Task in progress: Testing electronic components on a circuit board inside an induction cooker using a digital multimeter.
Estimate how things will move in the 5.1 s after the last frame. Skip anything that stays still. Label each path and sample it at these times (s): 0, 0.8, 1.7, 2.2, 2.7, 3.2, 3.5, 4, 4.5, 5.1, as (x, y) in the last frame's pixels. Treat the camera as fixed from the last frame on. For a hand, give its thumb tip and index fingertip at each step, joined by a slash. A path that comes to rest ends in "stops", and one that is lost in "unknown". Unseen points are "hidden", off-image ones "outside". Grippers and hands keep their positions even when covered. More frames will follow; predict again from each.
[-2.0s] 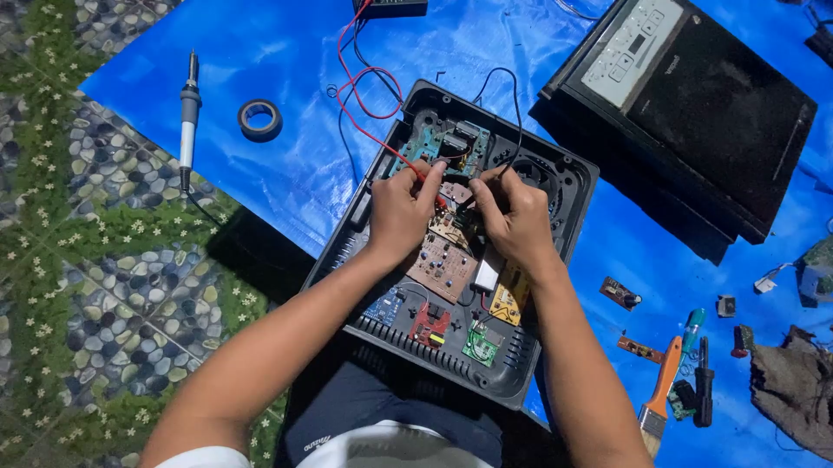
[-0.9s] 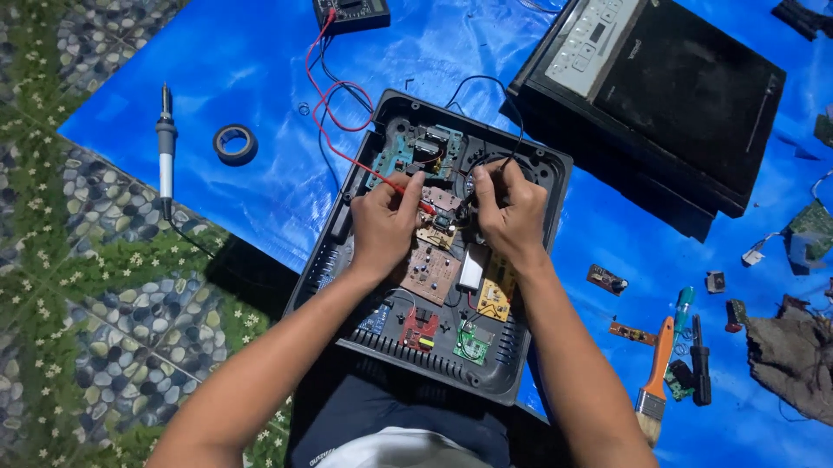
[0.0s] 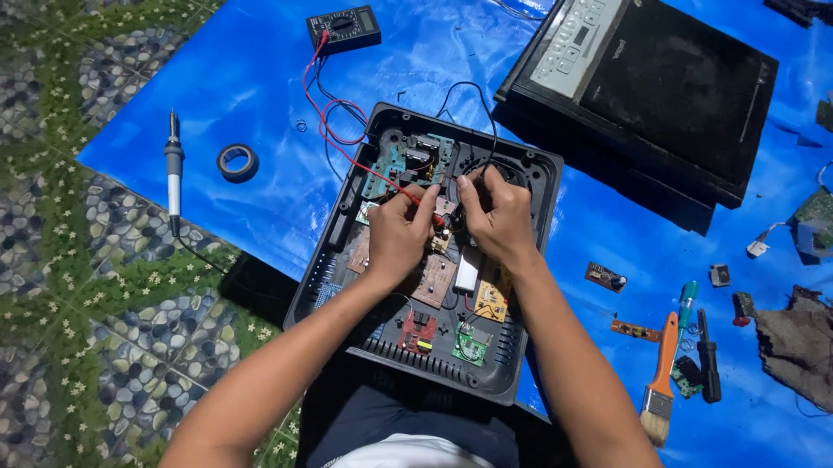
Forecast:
red multimeter probe: (433, 217) (433, 217) (433, 220) (437, 218) (437, 219) (430, 216) (406, 218) (387, 227) (391, 231) (393, 240)
black multimeter probe: (461, 207) (462, 207) (459, 211) (460, 209) (457, 211) (458, 209) (456, 210) (456, 219) (462, 231) (446, 241)
left hand: (437, 188)/(439, 213) (435, 188)/(436, 214) (437, 188)/(437, 215) (444, 190)/(442, 216) (445, 189)/(440, 215) (434, 185)/(436, 211) (402, 188)/(406, 214) (382, 196)/(390, 223) (386, 201)/(393, 226) (388, 212)/(394, 233)
right hand: (463, 178)/(463, 191) (464, 176)/(467, 188) (462, 176)/(464, 190) (462, 177)/(462, 189) (462, 176)/(463, 191) (461, 176)/(462, 190) (459, 177)/(461, 190) (458, 181)/(460, 195) (469, 214)/(470, 219) (452, 228)/(453, 234)

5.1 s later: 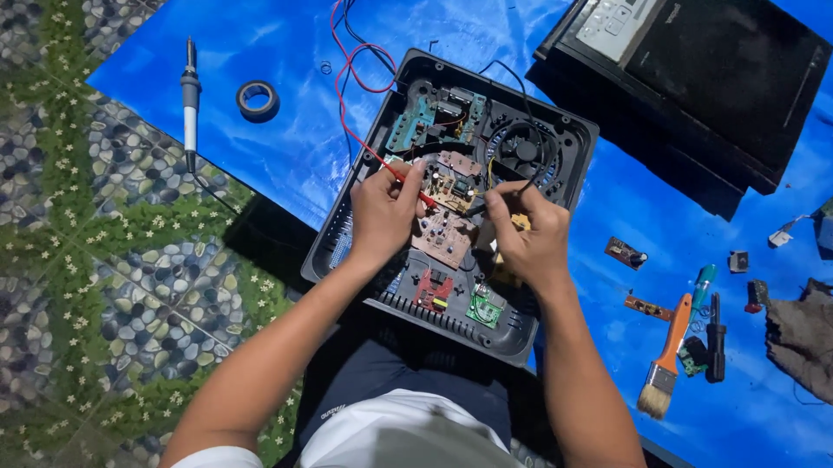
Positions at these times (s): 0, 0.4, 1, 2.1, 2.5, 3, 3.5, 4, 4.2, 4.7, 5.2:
red multimeter probe: (424, 198) (424, 205) (435, 213) stops
black multimeter probe: (483, 204) (474, 207) (470, 212) (469, 213) stops
left hand: (422, 166)/(426, 190) (420, 172)/(423, 197) (433, 181)/(435, 208) (432, 184)/(434, 209) (433, 185)/(437, 212) (433, 186)/(435, 214) (434, 187)/(435, 213) (425, 185)/(427, 210) stops
right hand: (491, 191)/(492, 197) (482, 194)/(482, 197) (478, 197)/(480, 202) stops

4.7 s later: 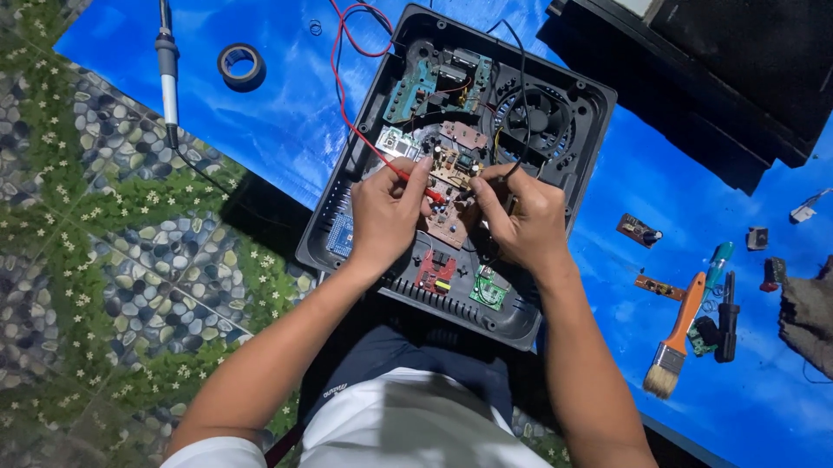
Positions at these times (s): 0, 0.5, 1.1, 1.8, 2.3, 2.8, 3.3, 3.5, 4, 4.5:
left hand: (427, 162)/(431, 189) (425, 163)/(430, 191) (416, 160)/(420, 186) (419, 158)/(423, 186) (418, 157)/(423, 186) (419, 158)/(423, 186) (409, 155)/(416, 182) (416, 158)/(419, 186) stops

